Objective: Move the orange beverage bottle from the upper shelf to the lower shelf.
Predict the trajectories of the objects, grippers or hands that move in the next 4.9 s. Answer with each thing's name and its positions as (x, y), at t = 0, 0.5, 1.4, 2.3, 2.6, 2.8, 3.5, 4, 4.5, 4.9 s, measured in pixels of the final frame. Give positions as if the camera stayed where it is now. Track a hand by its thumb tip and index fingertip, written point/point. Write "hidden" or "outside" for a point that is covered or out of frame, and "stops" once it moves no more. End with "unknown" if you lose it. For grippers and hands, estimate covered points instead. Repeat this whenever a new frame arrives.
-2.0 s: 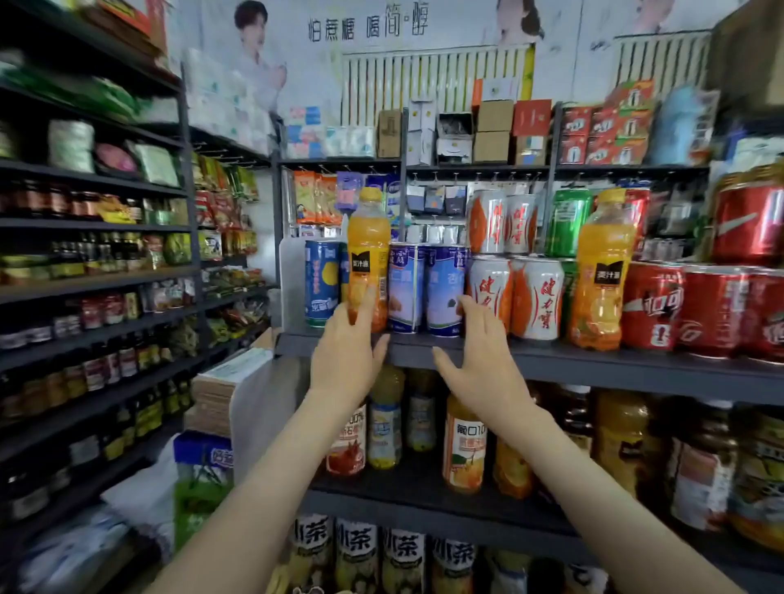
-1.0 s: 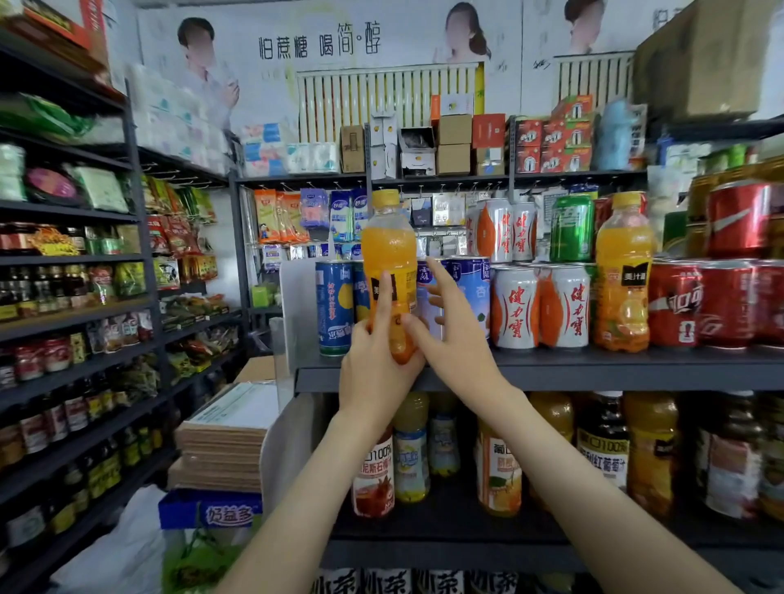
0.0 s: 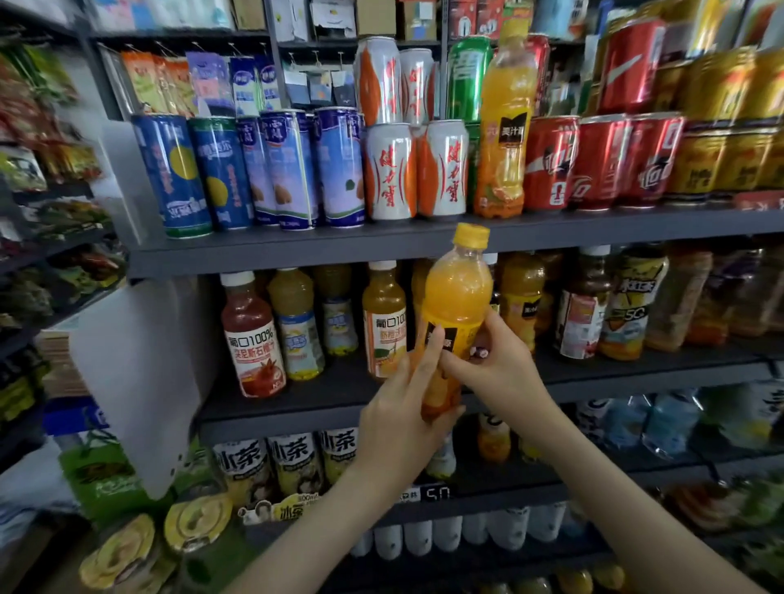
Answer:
orange drink bottle with yellow cap: (453, 318) (494, 333) (393, 328) (388, 320) (419, 328) (459, 324) (518, 323) (550, 324) (564, 321) (569, 319)
orange juice bottle with white cap and white label: (385, 322) (386, 320) (309, 350) (309, 353) (342, 346) (370, 345) (379, 330) (384, 329) stops
purple grape juice bottle: (490, 294) (490, 294) (490, 294) (490, 294) (490, 294) (490, 294) (490, 294) (490, 294) (483, 309) (482, 312)
left hand: (464, 409)/(433, 323) (402, 355)/(359, 325) (337, 379)/(311, 351) (337, 377)/(311, 347) (367, 376)/(342, 343) (392, 374)/(366, 341) (401, 351)/(371, 323) (415, 360)/(359, 338) (507, 339)/(458, 313) (502, 333)/(454, 315)
right hand: (432, 347)/(447, 322) (463, 361)/(484, 321) (385, 346)/(416, 312) (373, 339)/(412, 317) (398, 353)/(425, 334) (433, 354)/(456, 332) (486, 346)/(507, 327) (515, 349)/(537, 329) (526, 347)/(549, 325) (530, 349)/(549, 328)

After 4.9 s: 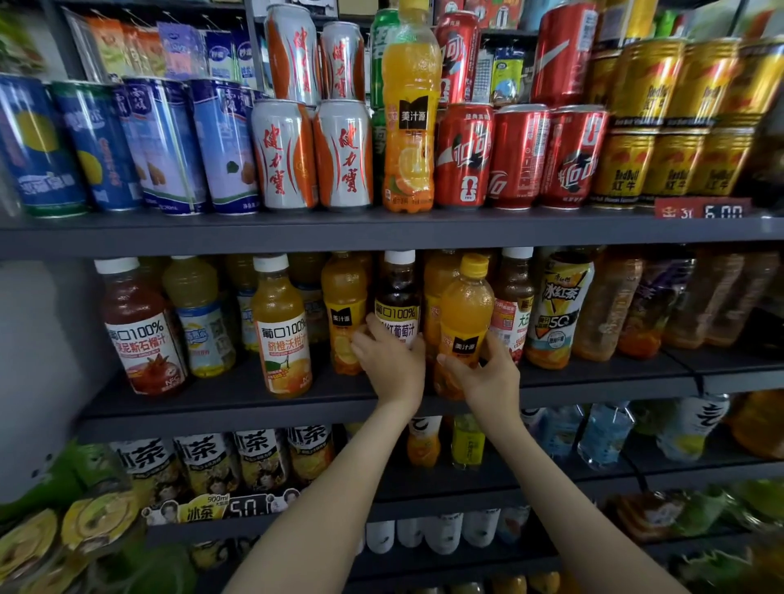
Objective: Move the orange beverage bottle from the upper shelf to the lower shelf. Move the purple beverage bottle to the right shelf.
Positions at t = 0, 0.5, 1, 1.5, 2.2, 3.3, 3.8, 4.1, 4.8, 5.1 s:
orange drink bottle with yellow cap: (464, 326) (437, 323) (403, 310) (398, 318) stops
purple grape juice bottle: (397, 312) (354, 342) (295, 337) (304, 337) (340, 340) (457, 360) outside outside outside outside
left hand: (419, 336)/(371, 314) (382, 378)/(338, 337) (328, 376)/(285, 331) (329, 369)/(299, 332) (271, 350)/(251, 313) (443, 402)/(446, 315) outside outside outside outside
right hand: (439, 354)/(464, 332) (415, 354)/(467, 302) (380, 352)/(430, 304) (300, 358)/(329, 309) (310, 364)/(338, 331) (438, 375)/(456, 350) outside outside outside outside

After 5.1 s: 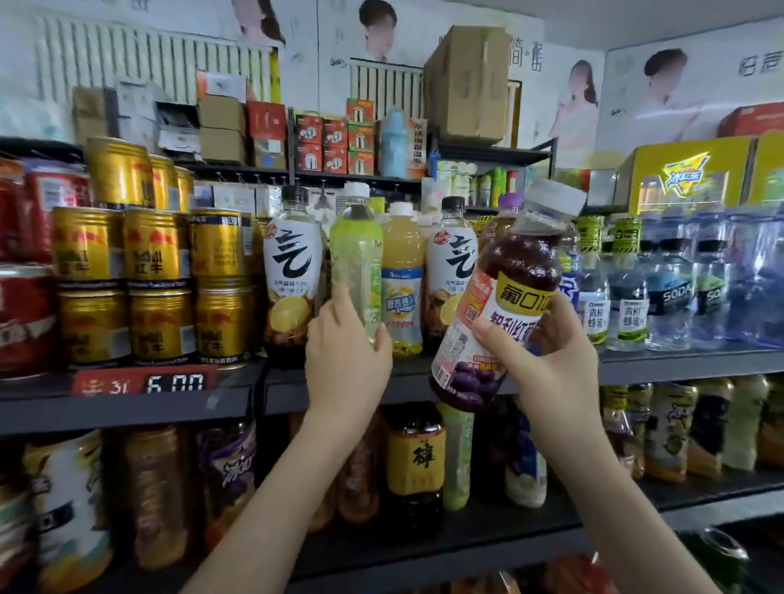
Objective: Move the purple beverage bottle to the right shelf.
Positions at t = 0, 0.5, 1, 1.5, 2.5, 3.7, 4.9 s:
purple grape juice bottle: (502, 300) (506, 313) (441, 293) (359, 282) (351, 277) stops
green tea bottle with white cap: (356, 263) (360, 265) (277, 236) (247, 266) (277, 282) (558, 485) (502, 440)
left hand: (381, 319)/(338, 275) (393, 320)/(343, 305) (325, 301)/(281, 270) (283, 321)/(246, 286) (303, 347)/(268, 298) (477, 492)/(442, 439) (446, 473)/(375, 450)
right hand: (476, 328)/(502, 291) (483, 343)/(509, 295) (418, 314)/(444, 277) (333, 326)/(383, 279) (313, 328)/(333, 303) (532, 502)/(549, 485) (481, 478)/(519, 439)

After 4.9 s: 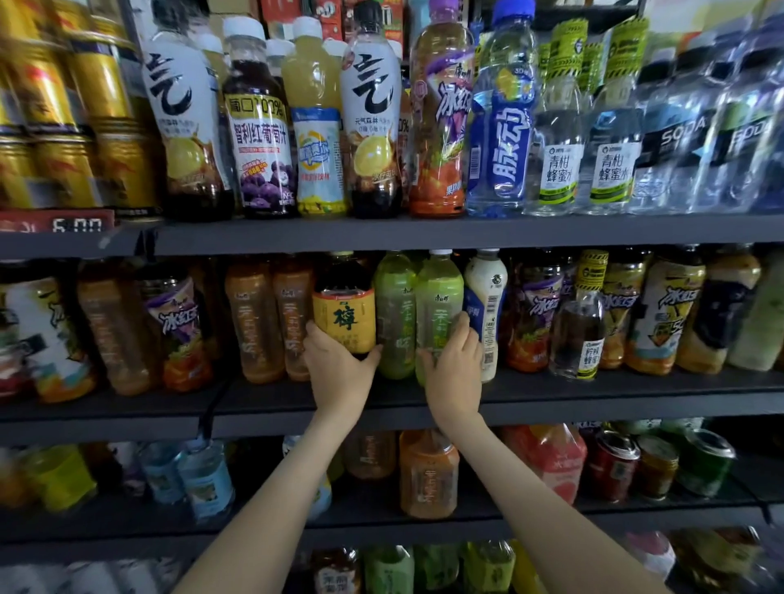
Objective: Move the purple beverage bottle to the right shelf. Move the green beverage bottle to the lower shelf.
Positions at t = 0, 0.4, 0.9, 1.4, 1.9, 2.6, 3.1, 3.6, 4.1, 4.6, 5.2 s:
green tea bottle with white cap: (439, 312) (440, 309) (407, 314) stops
left hand: (380, 342)/(309, 316) (378, 345)/(307, 318) (245, 320)/(225, 293) outside outside outside outside outside outside outside outside
right hand: (421, 351)/(466, 316) (418, 347)/(463, 314) (310, 327)/(322, 306) outside outside outside outside outside outside outside outside

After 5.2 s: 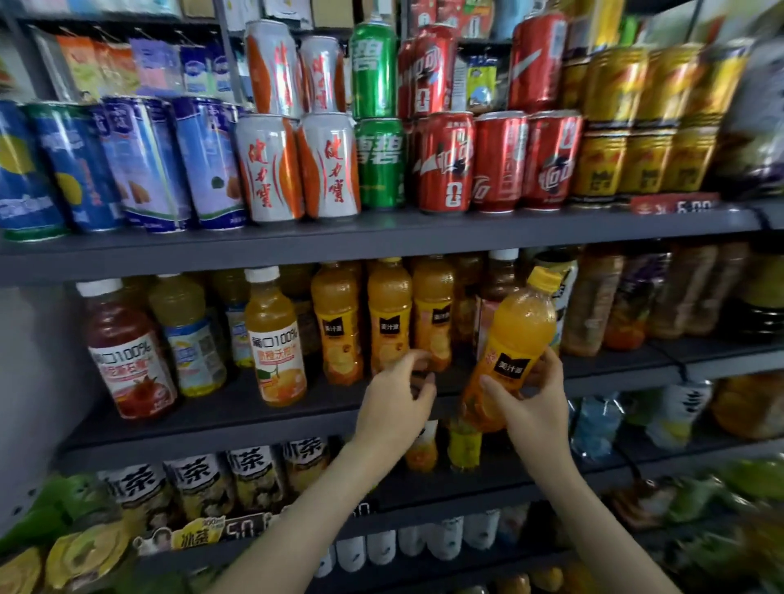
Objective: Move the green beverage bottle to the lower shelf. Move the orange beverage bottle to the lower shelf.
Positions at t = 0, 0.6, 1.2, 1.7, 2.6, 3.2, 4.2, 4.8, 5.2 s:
orange drink bottle with yellow cap: (512, 350) (586, 340) (490, 319) (482, 309) stops
hawthorn juice bottle with white cap: (496, 300) (496, 302) (423, 355) (423, 368) outside outside outside (775, 122) (773, 118)
dark soda bottle with black cap and white label: (757, 116) (757, 116) (757, 116) (757, 116) (757, 116) (756, 115) (740, 110) (741, 124) (717, 160)
left hand: (433, 371)/(431, 350) (522, 319)/(477, 303) (451, 380)/(418, 343) (436, 392)/(428, 361) outside outside/(768, 125) outside/(778, 108) outside outside/(763, 158)
right hand: (480, 376)/(528, 337) (567, 364)/(608, 326) (484, 341)/(502, 305) (467, 341)/(488, 313) outside outside outside (775, 150)/(779, 111) (763, 148)/outside

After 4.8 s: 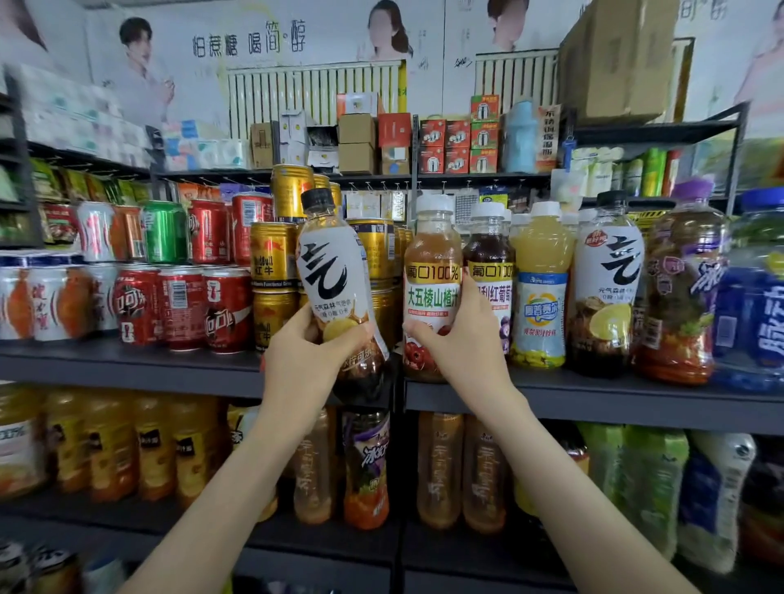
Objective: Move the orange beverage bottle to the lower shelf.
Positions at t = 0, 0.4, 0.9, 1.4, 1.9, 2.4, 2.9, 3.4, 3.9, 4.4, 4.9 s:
hawthorn juice bottle with white cap: (432, 289) (429, 285) (421, 305) (421, 305) (421, 305) (421, 305) hidden hidden hidden hidden hidden
dark soda bottle with black cap and white label: (341, 294) (342, 325) (330, 404) outside outside (120, 548) outside outside outside outside outside
left hand: (373, 327)/(353, 298) (353, 356)/(348, 331) (325, 465)/(316, 404) outside/(123, 562) outside (19, 584)/(48, 537) outside outside outside outside outside
right hand: (401, 320)/(449, 277) (404, 317)/(462, 272) (284, 435)/(327, 382) outside/(227, 498) outside/(73, 512) (60, 561)/(154, 487) outside/(222, 583) outside outside outside outside

